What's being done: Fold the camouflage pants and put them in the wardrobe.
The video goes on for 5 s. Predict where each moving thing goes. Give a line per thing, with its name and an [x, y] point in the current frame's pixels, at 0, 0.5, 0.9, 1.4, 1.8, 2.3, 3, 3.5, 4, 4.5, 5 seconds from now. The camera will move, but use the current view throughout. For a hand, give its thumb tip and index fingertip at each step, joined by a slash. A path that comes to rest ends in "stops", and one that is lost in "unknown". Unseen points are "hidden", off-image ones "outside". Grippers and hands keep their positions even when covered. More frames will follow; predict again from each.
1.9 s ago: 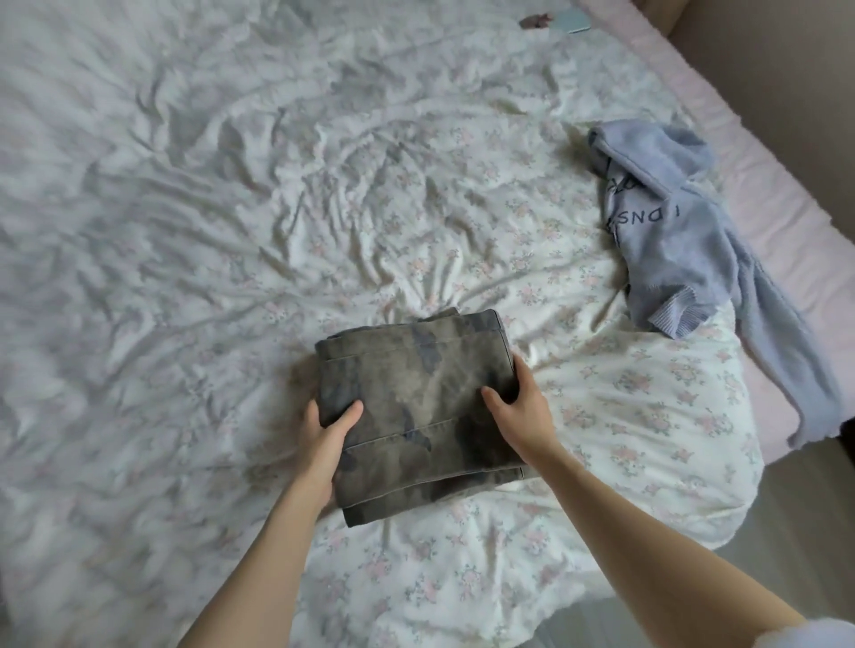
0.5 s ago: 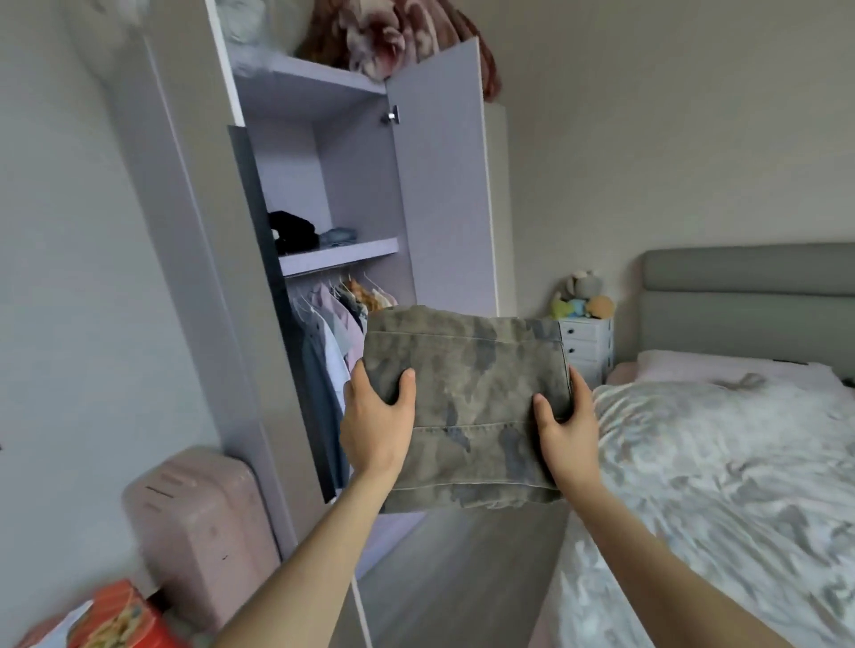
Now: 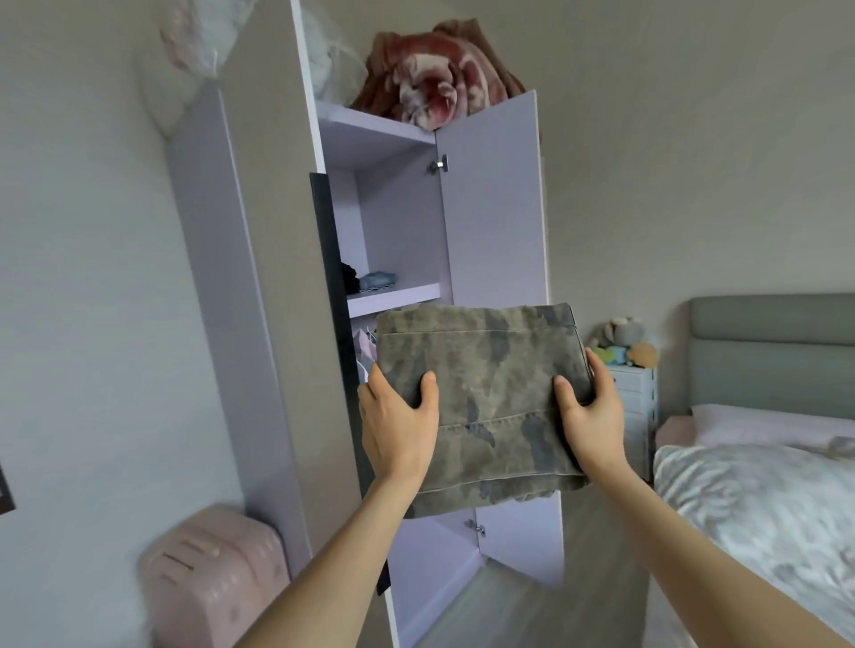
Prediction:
folded camouflage pants: [484, 408] [479, 355] [463, 283] [408, 246] [379, 256] [378, 272] [373, 267] [374, 267] [374, 267] hidden hidden
left hand: [425, 371]/[381, 360] [441, 331]/[410, 327] [436, 270]/[418, 270] [384, 239]/[375, 240] [362, 249]/[353, 255] [368, 259]/[362, 258] [369, 274]/[367, 262] [384, 270]/[376, 262] [455, 309]/[457, 305] [591, 369]/[603, 365] [793, 506]/[832, 515]
right hand: [558, 376]/[582, 347] [528, 335]/[543, 316] [496, 264]/[504, 250] [430, 230]/[436, 219] [394, 231]/[398, 224] [376, 255]/[375, 259] [387, 274]/[376, 260] [402, 270]/[395, 263] [480, 317]/[474, 314] [617, 394]/[617, 394] [824, 588]/[834, 591]

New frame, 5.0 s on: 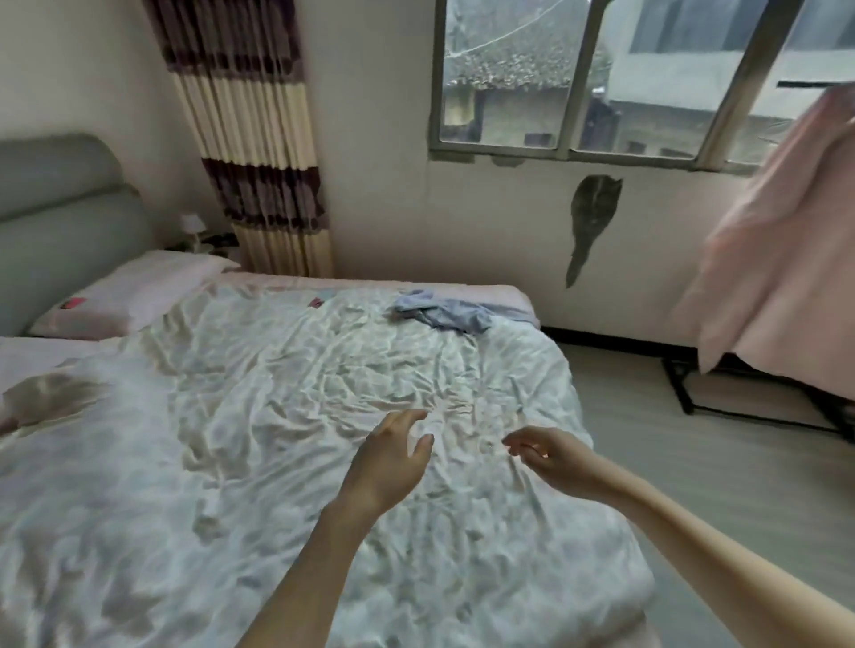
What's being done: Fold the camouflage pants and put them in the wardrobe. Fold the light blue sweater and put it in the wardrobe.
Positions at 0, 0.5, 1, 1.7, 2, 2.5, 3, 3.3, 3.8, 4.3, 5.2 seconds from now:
light blue lettered sweater: [445, 311] [445, 311] [445, 311] [445, 311] [445, 311] [445, 311] [445, 311] [445, 311] [450, 302] [496, 264] [552, 269]
left hand: [429, 429]/[426, 404] [635, 433]/[637, 413] [788, 463]/[781, 445] [752, 338]/[735, 324] [660, 286]/[648, 276] [558, 280]/[545, 278] [508, 300]/[494, 301] [488, 324]/[476, 327] [462, 289]/[461, 283] [502, 224]/[499, 225] [569, 160]/[585, 166]
right hand: [519, 446]/[499, 444] [769, 520]/[751, 507] outside [826, 354]/[803, 349] [708, 287]/[693, 283] [592, 268]/[579, 268] [528, 284]/[516, 285] [497, 309]/[483, 306] [469, 281]/[467, 285] [517, 218]/[512, 219] [548, 193]/[533, 192]

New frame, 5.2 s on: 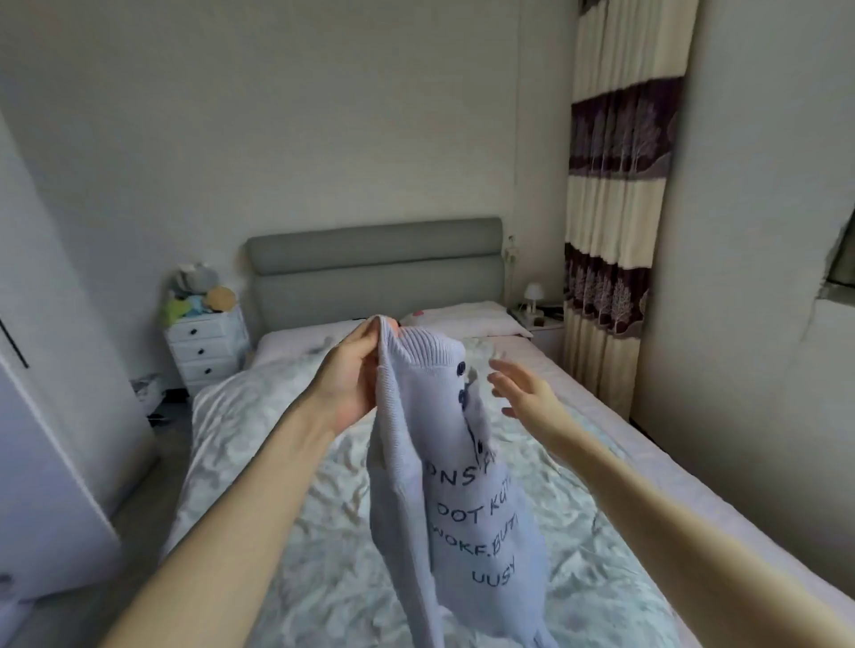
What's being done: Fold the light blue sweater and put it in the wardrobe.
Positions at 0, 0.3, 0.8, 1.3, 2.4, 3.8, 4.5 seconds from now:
light blue lettered sweater: [461, 501] [365, 470] [281, 564] outside [382, 619] outside [367, 624]
left hand: [386, 319]/[390, 338] [285, 268]/[287, 287] [76, 313]/[97, 341] outside/[116, 580] [312, 487]/[309, 494] [320, 608]/[307, 589] [500, 566]/[512, 556]
right hand: [491, 373]/[481, 362] [383, 382]/[369, 405] [352, 388]/[350, 392] [512, 612]/[468, 594] [400, 471]/[405, 472] [467, 565]/[474, 559] [538, 549]/[545, 553]

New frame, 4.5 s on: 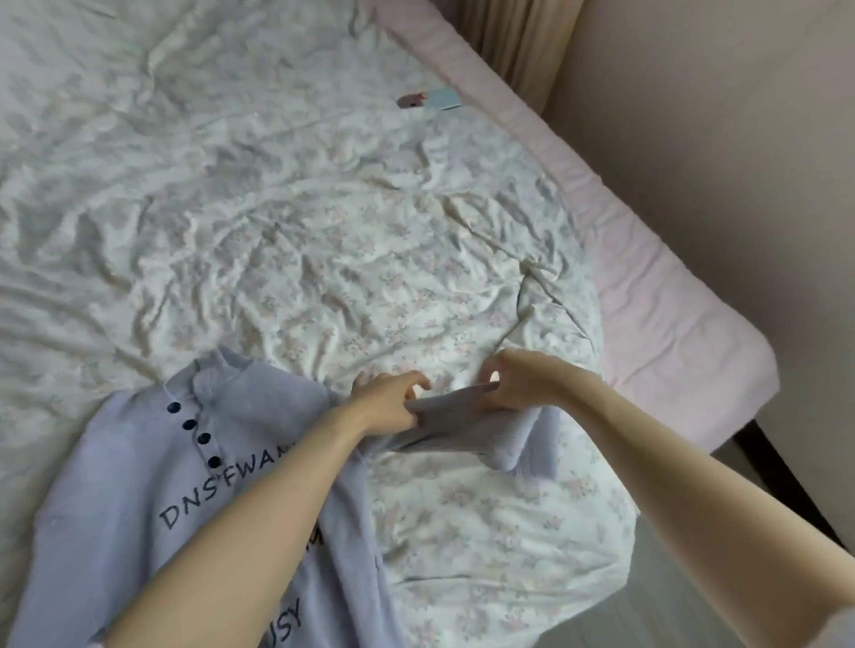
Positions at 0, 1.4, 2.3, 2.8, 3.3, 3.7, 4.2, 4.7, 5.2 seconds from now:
light blue lettered sweater: [220, 548] [254, 451] [442, 401] [470, 387] [497, 374] [458, 403] [251, 534] stops
left hand: [417, 415]/[431, 391] [479, 384]/[469, 376] [552, 318]/[553, 313] [546, 286]/[568, 290] [591, 311]/[572, 312] [499, 328]/[496, 334] [389, 407]/[371, 385] [365, 547]/[344, 499] outside/[350, 625]
right hand: [477, 395]/[484, 391] [555, 329]/[548, 315] [600, 286]/[579, 285] [610, 311]/[598, 282] [648, 290]/[659, 298] [648, 325]/[649, 336] [441, 416]/[429, 394] [470, 440]/[471, 402] outside/[420, 636]

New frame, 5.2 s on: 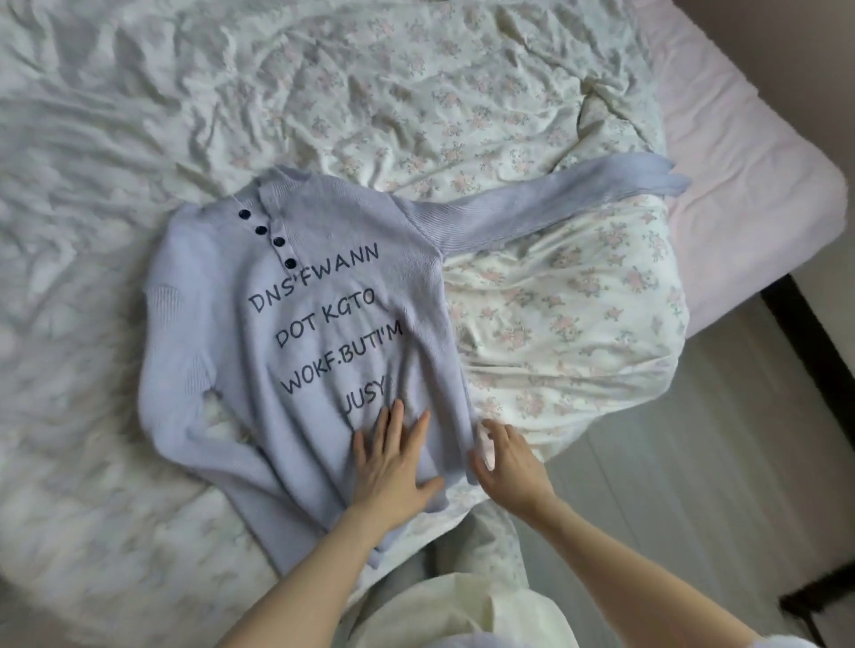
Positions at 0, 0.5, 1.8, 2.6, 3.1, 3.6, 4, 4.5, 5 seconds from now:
light blue lettered sweater: [334, 341] [339, 344] [343, 351] [341, 355] [340, 356] [290, 348] [278, 356] [248, 381] [294, 364]
left hand: [443, 472]/[420, 403] [435, 492]/[424, 429] [320, 500]/[311, 513] [245, 510]/[212, 513] [207, 465]/[215, 471] [18, 469]/[9, 489] [83, 539]/[79, 553] [4, 515]/[39, 497] [115, 445]/[133, 406]
right hand: [472, 449]/[481, 418] [502, 441]/[491, 421] [402, 507]/[372, 471] [369, 480]/[359, 461] [293, 452]/[273, 427] [153, 419]/[109, 385] [138, 507]/[108, 486] [44, 527]/[87, 480] [205, 434]/[206, 414]

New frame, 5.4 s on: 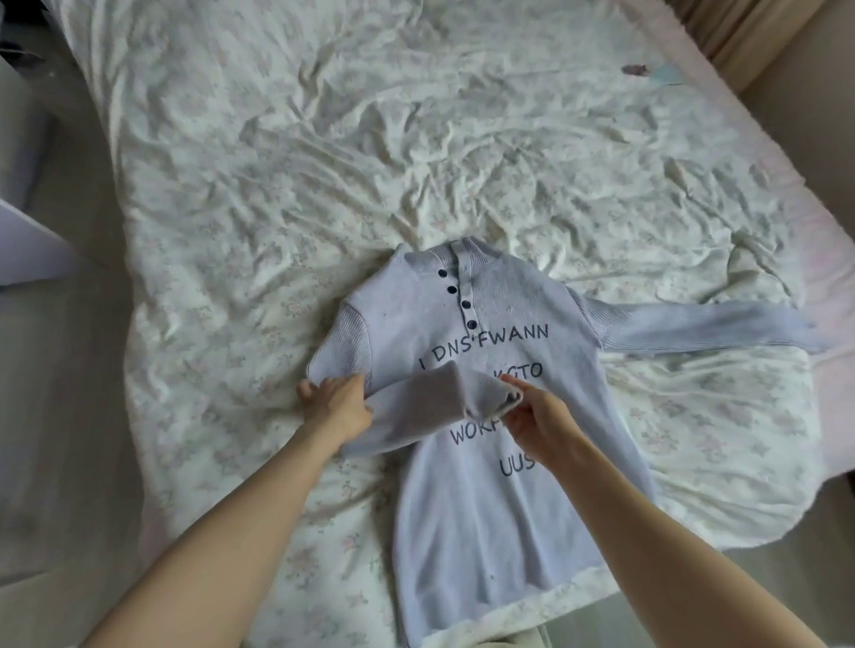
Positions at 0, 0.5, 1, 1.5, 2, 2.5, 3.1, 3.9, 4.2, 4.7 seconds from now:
light blue lettered sweater: [488, 414] [509, 399] [489, 412] [496, 407] [494, 416] [494, 416] [510, 385] [566, 369] [502, 406] [482, 415]
left hand: [366, 400]/[361, 389] [427, 326]/[424, 331] [434, 397]/[421, 356] [412, 432]/[407, 447] [424, 450]/[412, 410] [452, 548]/[449, 522] [661, 359]/[648, 319] [610, 246]/[629, 296] [506, 347]/[511, 341] [354, 352]/[350, 351]
right hand: [506, 401]/[495, 382] [580, 328]/[588, 343] [616, 337]/[612, 330] [526, 438]/[515, 400] [532, 441]/[521, 401] [605, 505]/[583, 490] [792, 344]/[802, 354] [660, 305]/[648, 292] [551, 372]/[553, 360] [530, 365]/[521, 328]

